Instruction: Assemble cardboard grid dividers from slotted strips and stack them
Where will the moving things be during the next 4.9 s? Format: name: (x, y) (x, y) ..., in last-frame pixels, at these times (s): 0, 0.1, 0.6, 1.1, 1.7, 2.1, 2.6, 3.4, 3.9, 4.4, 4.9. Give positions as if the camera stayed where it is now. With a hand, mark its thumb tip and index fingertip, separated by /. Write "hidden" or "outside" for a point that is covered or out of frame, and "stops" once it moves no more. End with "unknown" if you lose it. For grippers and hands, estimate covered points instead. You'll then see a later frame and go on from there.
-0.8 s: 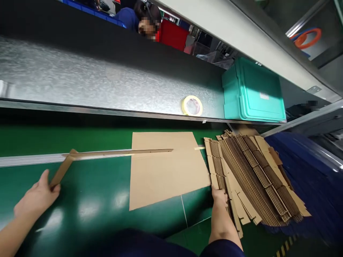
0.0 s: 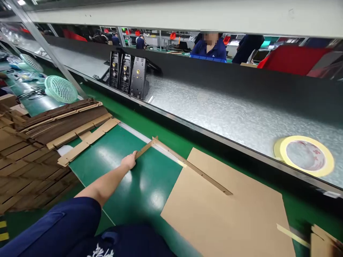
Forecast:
short slotted cardboard strip: (145, 149) (145, 148) (145, 148) (146, 146) (147, 144) (146, 146) (147, 147) (138, 156) (135, 158) (132, 156) (132, 156)
long slotted cardboard strip: hidden hidden (151, 181) (133, 168) (144, 171) (147, 172) (160, 172) (149, 182) stops
left hand: (134, 160)/(137, 152) (135, 157)/(138, 150) (137, 156)/(141, 151) (138, 155)/(140, 153) (136, 156)/(141, 145) (137, 156)/(141, 148) (136, 159)/(142, 150) (123, 175)/(125, 167) (117, 177)/(121, 172) (114, 177)/(119, 172) (115, 175)/(118, 162)

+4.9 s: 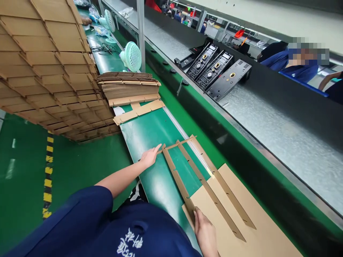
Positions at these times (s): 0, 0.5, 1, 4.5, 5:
left hand: (155, 154)/(160, 145) (157, 153)/(160, 142) (157, 153)/(159, 142) (145, 161)/(147, 159) (143, 159)/(148, 152)
right hand: (195, 214)/(192, 211) (205, 212)/(198, 215) unknown

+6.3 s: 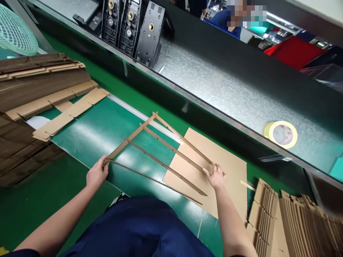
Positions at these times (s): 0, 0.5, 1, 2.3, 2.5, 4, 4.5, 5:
short slotted cardboard strip: (130, 138) (129, 135) (65, 134) (133, 141) (132, 137) (133, 139) (127, 142) (127, 142)
long slotted cardboard strip: (185, 141) (175, 151) (138, 198) (155, 181) (153, 185) (150, 185) (132, 177) (132, 177)
long slotted cardboard strip: (177, 151) (166, 162) (144, 181) (169, 157) (168, 155) (162, 161) stops
long slotted cardboard strip: (166, 167) (159, 171) (150, 170) (178, 148) (176, 145) (172, 146) stops
long slotted cardboard strip: (154, 180) (149, 174) (155, 156) (182, 133) stops
short slotted cardboard strip: hidden hidden hidden hidden hidden (80, 109) (80, 109) (94, 119)
left hand: (108, 163)/(106, 156) (103, 158)/(102, 152) (59, 79)/(64, 62) (127, 147)/(132, 142) (126, 144)/(131, 138) (115, 158)/(118, 152) (76, 123)/(70, 115) (66, 133)/(59, 125)
right hand: (205, 167)/(211, 163) (193, 195)/(189, 188) (204, 196)/(197, 190) (189, 180)/(190, 185) (190, 185)/(190, 190) (197, 193)/(196, 195) unknown

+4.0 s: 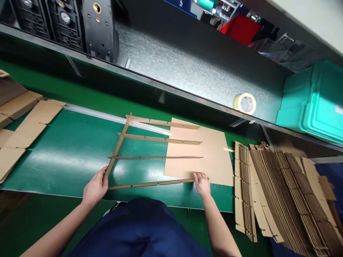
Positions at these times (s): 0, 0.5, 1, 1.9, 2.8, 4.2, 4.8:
long slotted cardboard strip: (153, 183) (133, 184) (133, 184) (146, 185) (142, 185) (151, 185) (151, 185)
long slotted cardboard strip: (156, 157) (155, 157) (155, 157) (155, 157) (155, 157) (148, 160) (169, 159)
short slotted cardboard strip: (27, 132) (27, 132) (52, 142) hidden (204, 149) (209, 144) (210, 143)
left hand: (105, 175)/(105, 167) (29, 156)/(13, 150) (19, 173)/outside (183, 186)/(188, 175) (184, 185)/(191, 181) (192, 160)/(194, 160) (190, 144)/(194, 142)

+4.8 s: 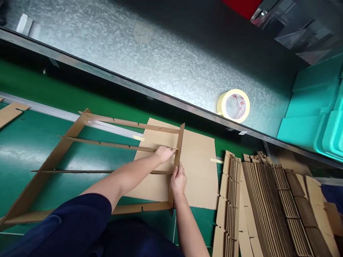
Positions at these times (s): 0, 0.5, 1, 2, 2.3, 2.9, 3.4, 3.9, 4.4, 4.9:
long slotted cardboard strip: (134, 124) (134, 124) (130, 123) (75, 128) stops
short slotted cardboard strip: (177, 163) (181, 161) (183, 153) (61, 205) stops
short slotted cardboard strip: hidden hidden hidden outside outside (98, 185) (156, 162) (152, 162) stops
left hand: (167, 153)/(174, 150) (175, 148)/(178, 143) (171, 137)/(182, 132) outside outside (37, 190)/(38, 174) (71, 193)/(77, 174) stops

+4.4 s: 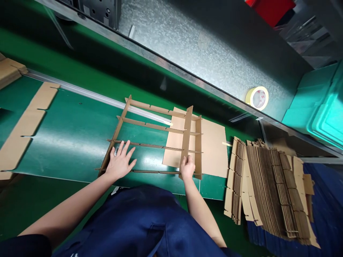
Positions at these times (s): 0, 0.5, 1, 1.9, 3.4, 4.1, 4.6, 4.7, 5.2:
short slotted cardboard strip: (186, 141) (186, 141) (185, 142) (184, 147) (183, 145) (183, 147) stops
right hand: (186, 157)/(184, 159) (186, 157)/(185, 159) (184, 157)/(184, 158) (186, 144)/(186, 141) (180, 146)/(181, 142) (190, 123)/(193, 116) (187, 115)/(188, 113) stops

